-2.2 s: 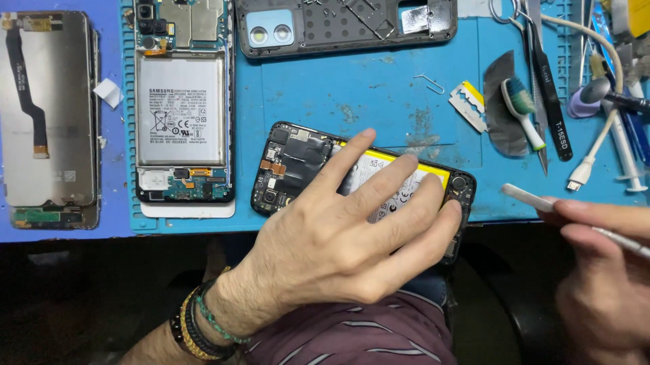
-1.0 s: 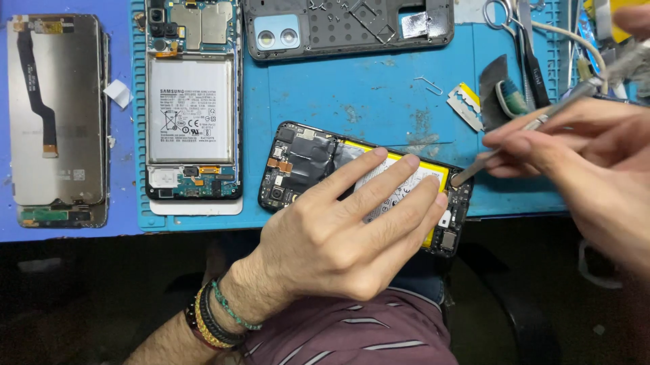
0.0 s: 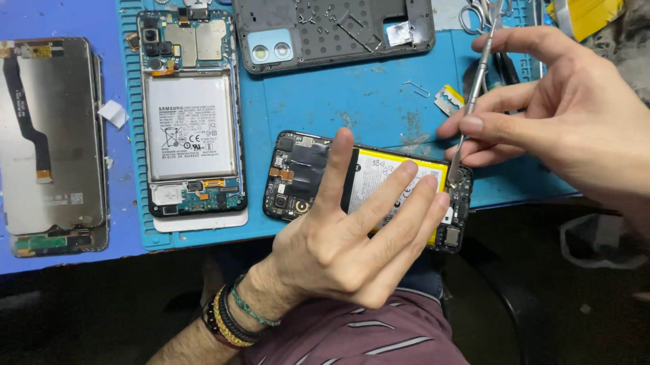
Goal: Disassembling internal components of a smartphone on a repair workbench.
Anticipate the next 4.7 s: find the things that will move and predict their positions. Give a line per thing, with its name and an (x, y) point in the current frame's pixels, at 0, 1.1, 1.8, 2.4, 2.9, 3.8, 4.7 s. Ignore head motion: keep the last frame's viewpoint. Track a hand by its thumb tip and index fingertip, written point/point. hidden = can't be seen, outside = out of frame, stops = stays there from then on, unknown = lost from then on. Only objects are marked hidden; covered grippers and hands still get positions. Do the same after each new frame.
opened phone with yellow-edged battery: (368, 191) (373, 184) (397, 191) (397, 190) (388, 190) (366, 178) (358, 177)
metal spudger: (477, 81) (576, 225) (599, 217) outside (639, 189) (596, 168) (572, 152)
small charging-port circuit board: (460, 200) (459, 195) (483, 190) (462, 187) (461, 187) (454, 179) (443, 178)
left hand: (427, 213)/(446, 193) (431, 197)/(451, 183) (456, 191)/(472, 182) (427, 198)/(452, 172) (425, 213)/(448, 177) (424, 186)/(438, 182) (416, 186)/(430, 179)
right hand: (476, 124)/(478, 44) (567, 222)/(582, 211) (599, 225)/(603, 207) (644, 220)/outside (633, 206)/outside (572, 170)/(598, 149) (547, 155)/(575, 113)

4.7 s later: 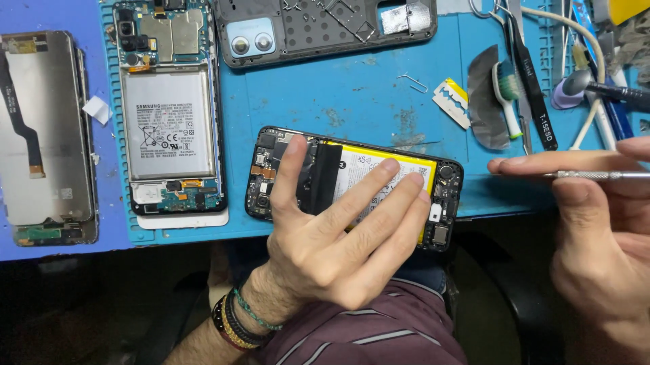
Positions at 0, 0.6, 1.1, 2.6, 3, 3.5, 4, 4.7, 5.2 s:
opened phone with yellow-edged battery: (353, 190) (356, 195) (363, 230) (400, 215) (392, 225) (384, 230) (392, 221) (396, 228) (392, 229)
metal spudger: (604, 175) (614, 175) (620, 192) outside (617, 181) (532, 171) (541, 211) (515, 204) (492, 215)
small charging-port circuit board: (447, 197) (449, 202) (455, 200) (375, 109) (371, 125) (370, 141) stops
left hand: (417, 203)/(432, 197) (332, 247)/(315, 107) (370, 268)/(310, 194) (434, 256)/(451, 261) (381, 202)/(391, 194) (381, 216)/(385, 206) (395, 208)/(388, 217) (395, 215)/(387, 222) (396, 216)/(387, 223)
right hand: (573, 175)/(613, 130) (583, 177)/(616, 144) (572, 192)/(627, 167) (602, 152)/outside (600, 177)/(615, 149) (535, 169)/(545, 151) (535, 222)/(511, 195) (510, 239)/(503, 199) (488, 238)/(466, 214)

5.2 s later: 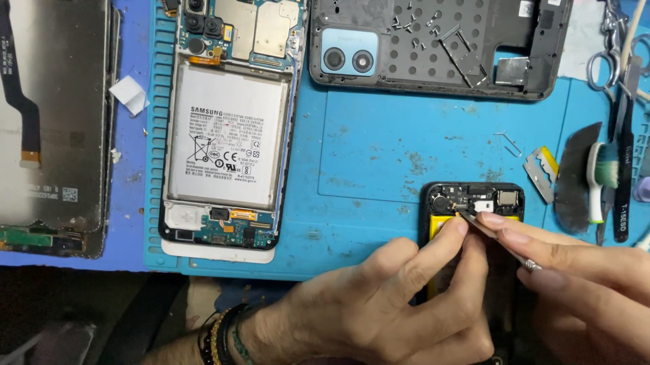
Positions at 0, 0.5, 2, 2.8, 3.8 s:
opened phone with yellow-edged battery: (472, 292) (473, 294) (476, 313) stops
metal spudger: (543, 274) (526, 285) (567, 240) (547, 253) (535, 266)
small charging-port circuit board: (468, 195) (468, 195) (485, 207) (492, 217) (492, 231)
left hand: (475, 276)/(469, 286) (482, 289)/(475, 286) (472, 285)/(480, 289) (476, 283)/(468, 289) (481, 284)/(469, 294)
right hand: (532, 293)/(516, 266) (517, 300)/(497, 251) (512, 210)/(514, 184) (519, 225)/(513, 200) (499, 232)/(497, 213)

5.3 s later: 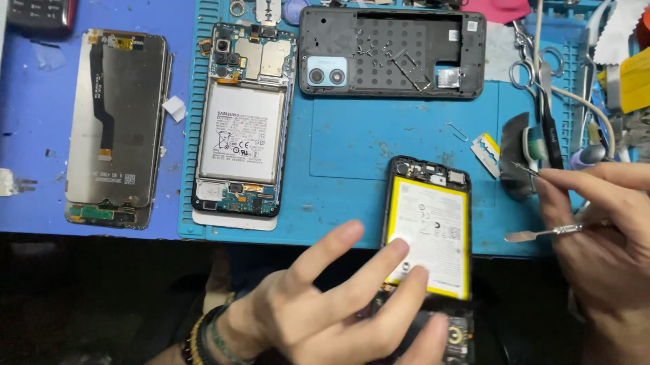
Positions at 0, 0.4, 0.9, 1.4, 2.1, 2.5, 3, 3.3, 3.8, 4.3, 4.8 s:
opened phone with yellow-edged battery: (427, 262) (363, 237) (378, 216) (391, 213) outside outside (418, 17) stops
metal spudger: (584, 226) (590, 229) (606, 228) (598, 228) (600, 233) (609, 233) (598, 238) (554, 271) (545, 277) (524, 251) (497, 251)
small charging-port circuit board: (528, 170) (533, 170) (540, 168) (531, 168) (538, 169) (548, 164) (546, 166) (499, 192) (458, 187) (452, 202) (446, 203)
small black rubber port gasket: hidden hidden hidden hidden hidden hidden hidden (509, 187) (467, 182) (462, 198) (454, 198)
left hand: (429, 305)/(431, 294) (340, 297)/(361, 305) (361, 271)/(380, 256) (415, 265)/(393, 177) (395, 68)/outside (383, 50)/outside (460, 138)/outside (482, 250)/(482, 183) (438, 214)/(454, 176) (438, 220)/(451, 191) (436, 223)/(456, 193)
right hand: (541, 188)/(560, 168) (548, 184)/(573, 172) (553, 179)/(579, 170) (549, 179)/(576, 169) (555, 185)/(583, 170) (562, 180)/(591, 165) (561, 184)/(587, 172) (519, 207)/(528, 205) (483, 219)/(503, 198) (479, 203)/(483, 187) (468, 212)/(465, 189)

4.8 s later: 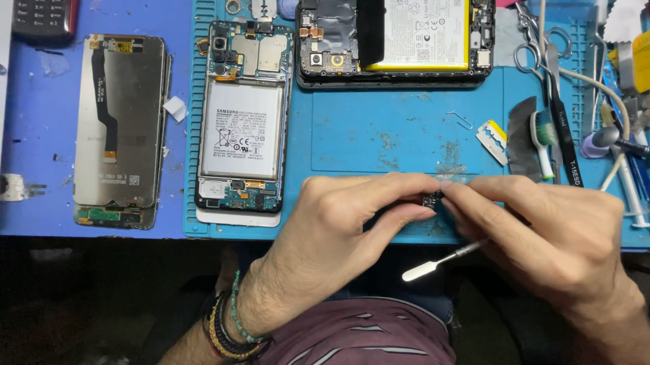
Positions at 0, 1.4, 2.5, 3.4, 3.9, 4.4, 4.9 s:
metal spudger: (482, 242) (535, 179) (548, 72) (493, 172) stops
small charging-port circuit board: (432, 199) (438, 196) (414, 159) (437, 189) (436, 199) (438, 206) (426, 200)
small black rubber port gasket: (440, 194) (467, 148) (424, 44) stops
left hand: (421, 217)/(436, 188) (405, 210)/(426, 189) (409, 187)/(405, 170) (400, 197)/(411, 181) (408, 208)/(413, 178) (424, 216)/(415, 168) (420, 211)/(414, 166)
right hand: (456, 207)/(451, 186) (482, 162)/(484, 143) (534, 127)/(538, 72) (453, 219)/(456, 191) (457, 203)/(459, 185) (447, 208)/(449, 188) (430, 203)/(432, 181)

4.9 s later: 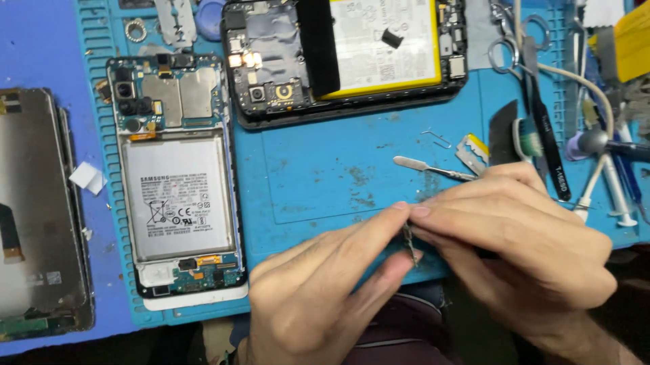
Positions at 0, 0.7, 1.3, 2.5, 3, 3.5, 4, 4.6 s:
small charging-port circuit board: (410, 241) (406, 225) (404, 228) (393, 229) (394, 229) (403, 228) (409, 219) (407, 218)
black tweezers: (545, 132) (549, 108) (552, 89) hidden (567, 87) stops
steel scalpel: hidden hidden hidden hidden hidden hidden (523, 256) (508, 274)
left hand: (405, 255)/(393, 213) (398, 247)/(397, 194) (401, 252)/(397, 193) (393, 254)/(387, 195) (392, 252)/(386, 195) (402, 248)/(390, 202) (407, 222)/(391, 196) (398, 221)/(391, 199)
right hand: (414, 233)/(415, 215) (550, 138)/(568, 119) (558, 107)/(572, 82) unknown

